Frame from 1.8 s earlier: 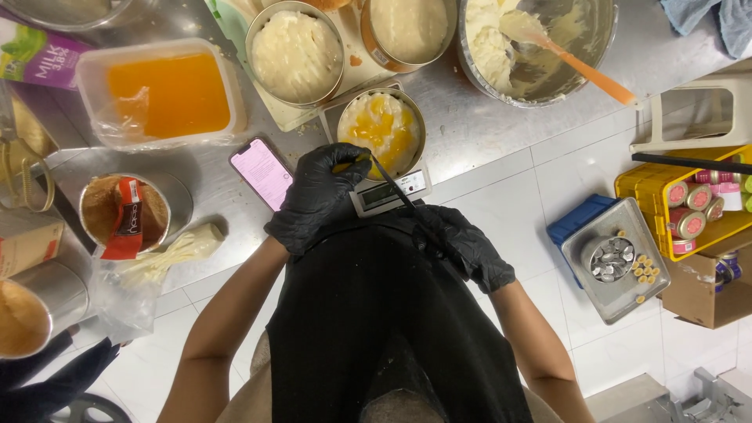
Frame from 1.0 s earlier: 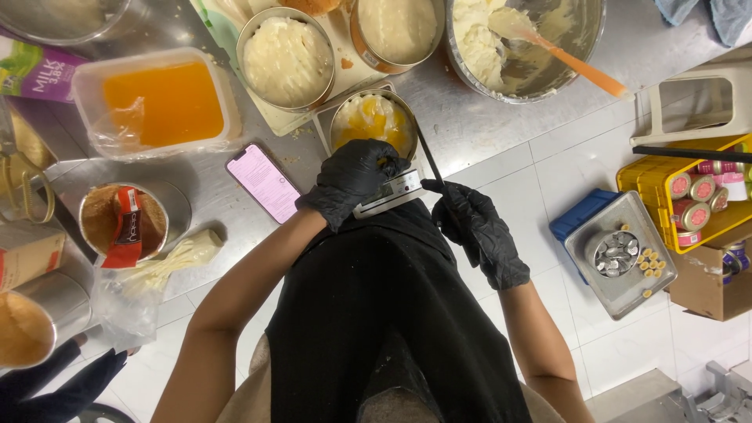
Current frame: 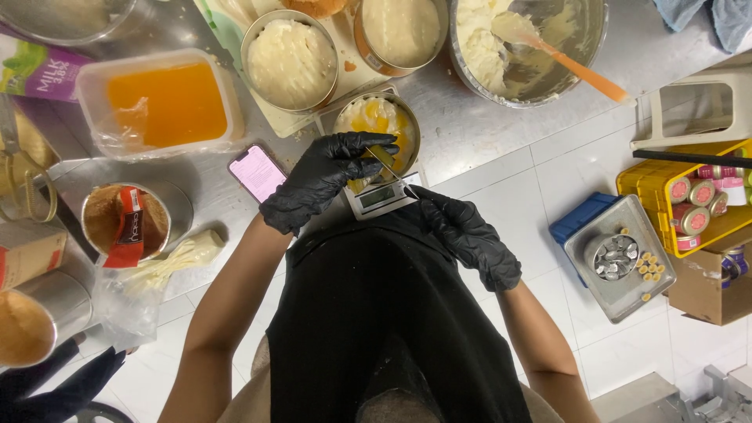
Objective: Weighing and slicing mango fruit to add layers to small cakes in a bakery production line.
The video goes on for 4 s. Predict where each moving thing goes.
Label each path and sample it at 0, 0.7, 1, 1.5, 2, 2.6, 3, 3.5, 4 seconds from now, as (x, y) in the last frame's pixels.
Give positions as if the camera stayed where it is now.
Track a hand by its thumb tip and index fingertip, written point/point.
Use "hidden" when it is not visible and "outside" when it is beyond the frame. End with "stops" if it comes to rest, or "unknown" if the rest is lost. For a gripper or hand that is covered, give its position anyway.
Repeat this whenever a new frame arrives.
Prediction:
wooden-handled knife: (408, 188) (424, 204) (431, 191) (413, 188) (416, 190) (428, 208) (427, 190) (438, 185) (402, 182)
yellow mango piece: (371, 163) (360, 191) (371, 172) (376, 178) (383, 173) (379, 141) (385, 120) (375, 112) (373, 144)
left hand: (379, 164)/(389, 141) (384, 177)/(394, 173) (384, 158)/(395, 134) (379, 145)/(391, 139) (387, 150)/(393, 149) (397, 144)/(390, 132) (390, 128)/(391, 96) (390, 115)/(389, 87) (373, 155)/(387, 103)
right hand: (424, 212)/(411, 189) (445, 225)/(437, 213) (434, 205)/(429, 208) (426, 210)/(414, 192) (422, 207)/(412, 189) (431, 205)/(424, 204) (434, 202)/(423, 198) (444, 194)/(425, 187) (424, 209)/(409, 186)

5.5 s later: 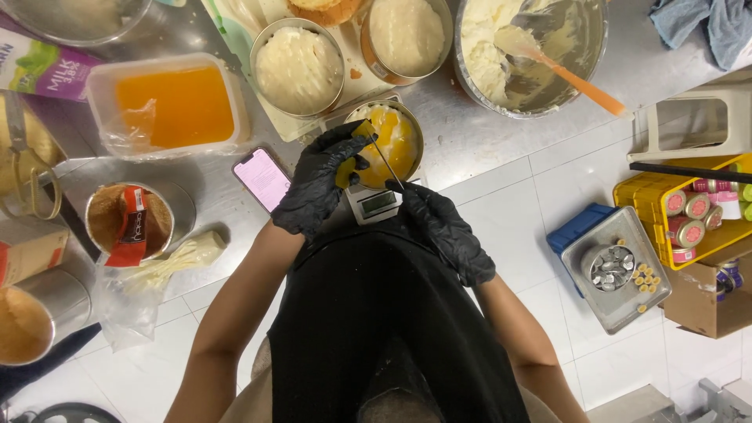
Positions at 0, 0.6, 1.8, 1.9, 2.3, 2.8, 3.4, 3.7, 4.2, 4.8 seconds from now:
wooden-handled knife: (401, 186) (394, 176) (424, 173) (419, 176) (410, 159) (405, 146) (407, 147) (392, 172) (396, 171) (416, 175)
yellow mango piece: (349, 166) (346, 168) (346, 132) (338, 133) (323, 146) (306, 139) (333, 132) (357, 142) (374, 144) (374, 150)
left hand: (359, 139)/(366, 128) (358, 142)/(368, 131) (352, 139)/(354, 110) (352, 134)/(352, 109) (332, 115)/(338, 99) (303, 108)/(313, 92) (328, 128)/(319, 100) (354, 136)/(354, 97) (371, 156)/(370, 111) (369, 151)/(379, 136)
right hand: (412, 202)/(403, 190) (400, 191)/(395, 173) (433, 185)/(416, 173) (430, 192)/(417, 182) (411, 176)/(408, 184) (405, 165)/(398, 138) (417, 172)/(404, 134) (406, 197)/(398, 150) (412, 193)/(408, 151) (423, 183)/(415, 144)

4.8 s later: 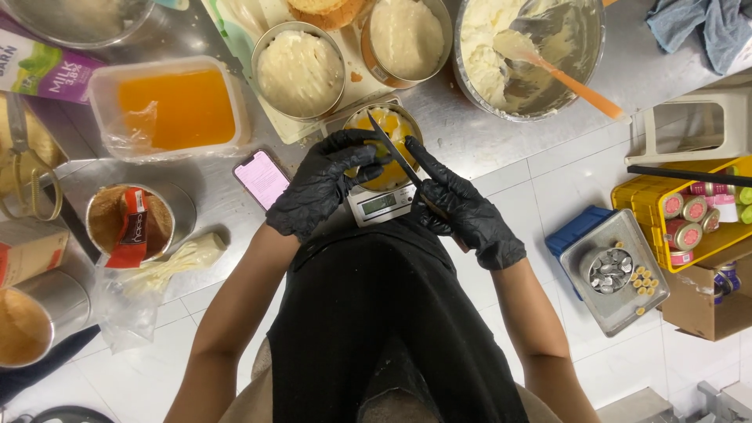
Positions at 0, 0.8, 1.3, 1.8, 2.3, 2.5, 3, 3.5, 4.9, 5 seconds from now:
wooden-handled knife: (415, 179) (395, 179) (418, 167) (435, 167) (402, 182) (400, 185) (397, 189) (420, 190) (417, 186) (424, 182)
yellow mango piece: (374, 154) (373, 142) (349, 143) (351, 153) (372, 156) (373, 158) (377, 168) (381, 171) (352, 160) (348, 156)
left hand: (369, 155)/(378, 140) (364, 144)/(364, 132) (360, 152)/(360, 126) (368, 161)/(367, 128) (371, 168)/(376, 111) (371, 164)/(377, 111) (374, 182)/(387, 117) (378, 168)/(396, 153) (372, 161)/(370, 143) (371, 160)/(367, 139)
right hand: (422, 187)/(415, 148) (403, 206)/(403, 147) (427, 174)/(421, 138) (443, 169)/(432, 141) (421, 216)/(410, 167) (416, 214)/(410, 167) (413, 214)/(402, 170) (438, 197)/(428, 190) (423, 196)/(419, 157) (430, 190)/(425, 153)

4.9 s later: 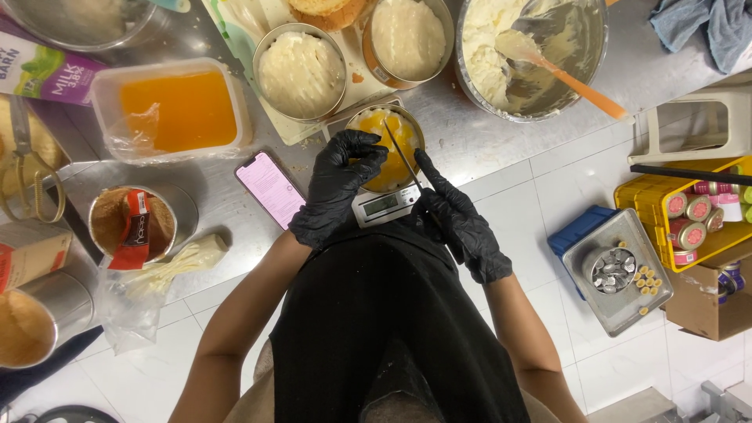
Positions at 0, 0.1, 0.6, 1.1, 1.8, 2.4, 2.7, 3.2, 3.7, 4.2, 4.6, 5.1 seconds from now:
wooden-handled knife: (419, 186) (427, 182) (452, 178) (449, 181) (432, 187) (463, 169) (497, 168) (500, 168) (502, 166) (498, 163) (457, 150) (456, 125)
yellow mango piece: (355, 160) (351, 156) (345, 152) (350, 155) (365, 178) (348, 147) (275, 141) (249, 150) (202, 142) (235, 146) (258, 149) (284, 151)
round cake tin with cream and mango: (384, 148) (384, 148) (384, 148) (384, 148) (384, 148) (384, 148) (384, 148) (384, 148) (384, 148) (384, 148) (384, 148) (417, 131)
left hand: (375, 161)/(373, 143) (374, 160)/(370, 139) (364, 149)/(363, 133) (370, 159)/(372, 134) (380, 159)/(388, 140) (350, 146)/(354, 126) (273, 129)/(275, 104) (247, 136)/(250, 108) (199, 132)/(195, 98) (219, 110)/(198, 81) (239, 104)/(228, 76) (288, 132)/(301, 127)
right hand: (426, 197)/(422, 157) (433, 190)/(428, 153) (458, 175)/(449, 142) (455, 178)/(446, 145) (436, 192)/(427, 163) (470, 170)/(451, 148) (505, 171)/(498, 143) (504, 171)/(498, 145) (507, 173)/(499, 145) (502, 165)/(495, 141) (447, 153)/(442, 138) (445, 146)/(455, 124)

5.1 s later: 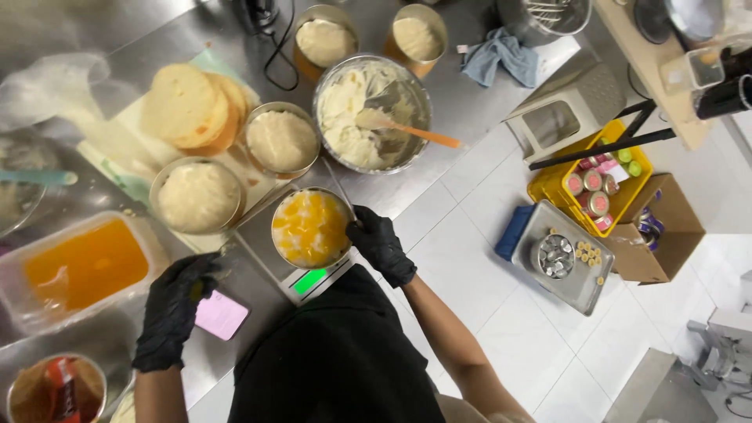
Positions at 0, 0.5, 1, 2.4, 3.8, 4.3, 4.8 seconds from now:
wooden-handled knife: (351, 208) (551, 149) (485, 146) (369, 251) (366, 242) (361, 243) (317, 265)
yellow mango piece: (202, 286) (189, 274) hidden (198, 282) (226, 251) (234, 250) (279, 252)
round cake tin with cream and mango: (313, 228) (523, 114) (452, 119) (429, 128) stops
round cake tin with cream: (197, 196) (197, 196) (194, 202) (291, 235) stops
left hand: (201, 267)/(213, 258) (185, 237)/(207, 250) (189, 233)/(210, 249) (195, 279)/(197, 246) (233, 257)/(214, 234) (233, 259)/(229, 239) (281, 262)/(280, 237)
right hand: (348, 228)/(351, 208) (538, 142)/(540, 143) (475, 142)/(476, 153) (370, 250)/(369, 239) (351, 260)/(356, 253) (345, 264)/(351, 249) (329, 277)/(316, 247)

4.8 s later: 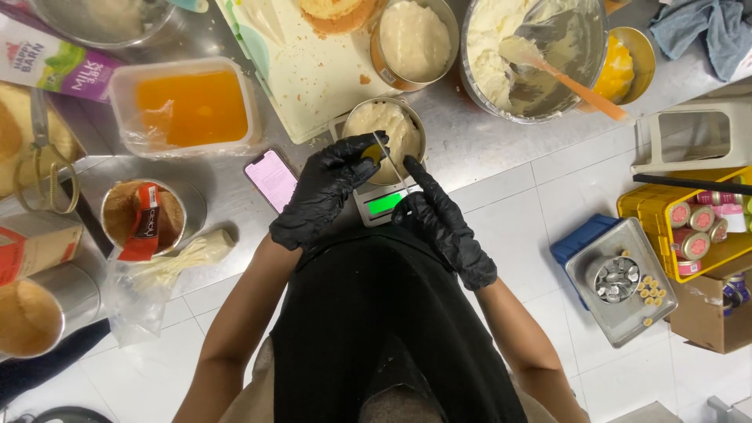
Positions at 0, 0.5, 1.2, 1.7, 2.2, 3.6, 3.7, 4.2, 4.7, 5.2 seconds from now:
wooden-handled knife: (403, 183) (389, 180) (407, 179) (386, 183) (408, 195) (405, 187) (412, 187) (410, 186) (401, 183) (405, 179)
yellow mango piece: (372, 154) (380, 162) (358, 150) (372, 163) (362, 182) (366, 153) (366, 153) (370, 165) (389, 156) (397, 156)
left hand: (371, 165)/(379, 137) (369, 171)/(377, 148) (356, 158)/(354, 118) (366, 173)/(365, 127) (357, 164)/(374, 150) (367, 168)/(367, 136) (368, 162)/(368, 135) (365, 150)/(377, 127) (381, 154)/(385, 111) (396, 161)/(387, 106)
right hand: (412, 201)/(407, 164) (399, 203)/(402, 150) (411, 185)/(406, 147) (403, 207)/(399, 164) (412, 192)/(400, 168) (413, 192)/(404, 164) (416, 190)/(408, 166) (417, 193)/(409, 167) (406, 195)/(406, 158) (408, 191)/(415, 152)

